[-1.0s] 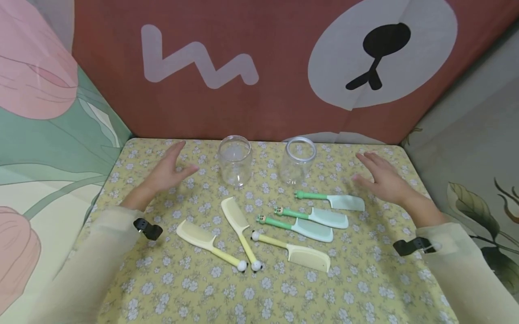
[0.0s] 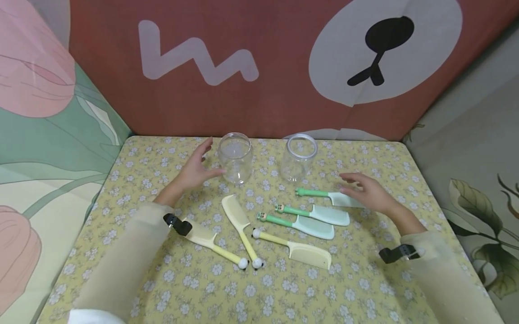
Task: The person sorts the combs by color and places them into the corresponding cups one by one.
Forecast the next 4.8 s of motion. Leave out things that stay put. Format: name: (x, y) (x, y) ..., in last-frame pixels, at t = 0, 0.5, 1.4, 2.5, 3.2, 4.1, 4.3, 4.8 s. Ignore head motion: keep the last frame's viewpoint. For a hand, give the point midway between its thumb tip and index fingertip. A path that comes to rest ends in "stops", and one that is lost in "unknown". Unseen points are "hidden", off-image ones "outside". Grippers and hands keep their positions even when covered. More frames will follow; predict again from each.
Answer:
green-handled comb: (330, 195) (330, 195) (331, 198) (337, 195) (339, 194) (340, 174) (335, 166) (314, 148)
left hand: (220, 153) (222, 152) (232, 153) stops
right hand: (343, 182) (350, 192) (351, 200) (361, 192) (363, 190) (369, 169) (364, 161) (343, 142)

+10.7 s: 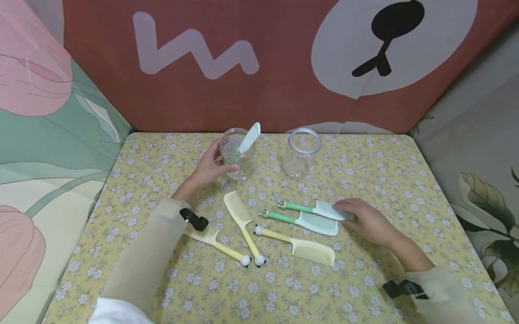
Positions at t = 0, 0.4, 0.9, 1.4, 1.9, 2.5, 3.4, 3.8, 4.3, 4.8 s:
green-handled comb: (315, 210) (314, 206) (314, 201) (315, 199) (316, 197) (319, 196) (328, 181) (330, 168) (323, 146) (295, 124)
right hand: (340, 215) (343, 211) (346, 200) (345, 194) (345, 195) (348, 193) (361, 179) (366, 166) (362, 140) (333, 113)

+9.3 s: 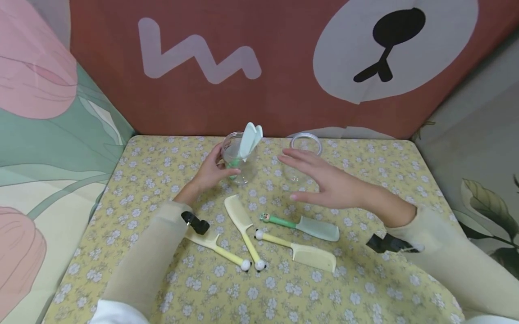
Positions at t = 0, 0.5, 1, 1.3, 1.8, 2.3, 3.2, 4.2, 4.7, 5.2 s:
green-handled comb: (299, 225) (299, 225) (299, 225) (299, 225) (299, 225) (300, 224) (314, 214) (313, 200) (314, 178) (308, 143)
right hand: (286, 177) (305, 206) (319, 218) (324, 224) (324, 230) (325, 232) (343, 209) (348, 190) (351, 162) (345, 121)

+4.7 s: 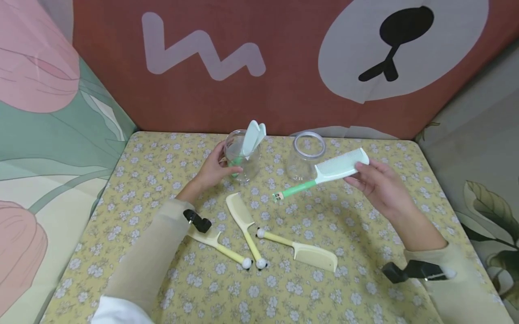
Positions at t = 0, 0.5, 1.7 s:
green-handled comb: (319, 177) (314, 142) (259, 105)
right hand: (355, 162) (350, 120) (281, 71)

